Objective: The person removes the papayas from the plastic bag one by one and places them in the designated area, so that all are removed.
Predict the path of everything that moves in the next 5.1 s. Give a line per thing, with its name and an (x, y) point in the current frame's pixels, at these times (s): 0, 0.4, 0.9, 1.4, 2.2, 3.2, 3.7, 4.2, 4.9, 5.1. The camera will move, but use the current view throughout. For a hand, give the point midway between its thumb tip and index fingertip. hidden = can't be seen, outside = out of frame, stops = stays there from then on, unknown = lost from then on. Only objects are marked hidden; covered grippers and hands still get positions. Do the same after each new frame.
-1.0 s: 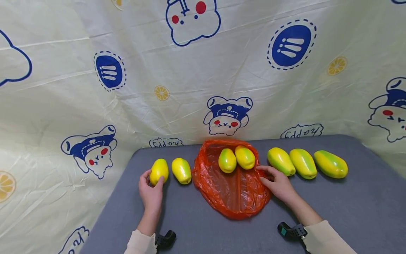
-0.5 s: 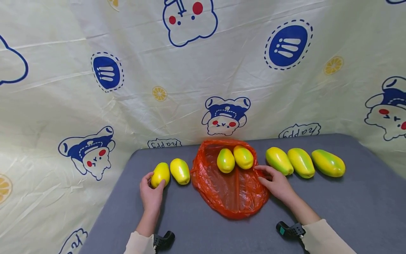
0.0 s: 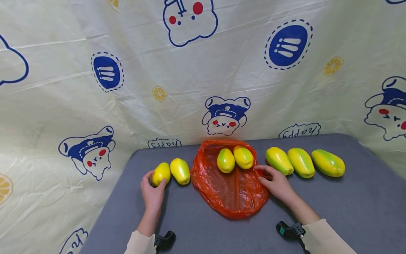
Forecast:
yellow-green papaya: (225, 161) (225, 161) (225, 161) (225, 161) (225, 161) (225, 160) (219, 160) (210, 166) (200, 182) (196, 186)
left hand: (167, 174) (171, 165) (200, 153) (220, 151) (234, 156) (234, 159) (227, 160) (219, 168) (208, 185) (204, 190)

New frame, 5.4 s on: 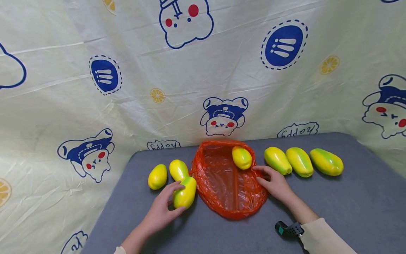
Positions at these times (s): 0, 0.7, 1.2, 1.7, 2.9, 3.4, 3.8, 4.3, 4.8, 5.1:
yellow-green papaya: (185, 193) (171, 197) (166, 196) stops
left hand: (193, 196) (181, 199) (175, 198) (174, 196) (210, 171) (225, 162) (238, 157) (247, 157) (250, 156) (252, 156)

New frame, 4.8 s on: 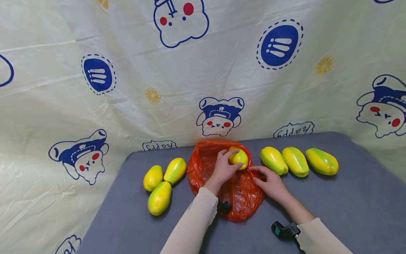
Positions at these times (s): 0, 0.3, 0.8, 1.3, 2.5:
yellow papaya with green streak: (239, 159) (239, 159) (238, 159) (236, 158) (206, 164)
left hand: (247, 156) (248, 156) (248, 156) (246, 156) (218, 166)

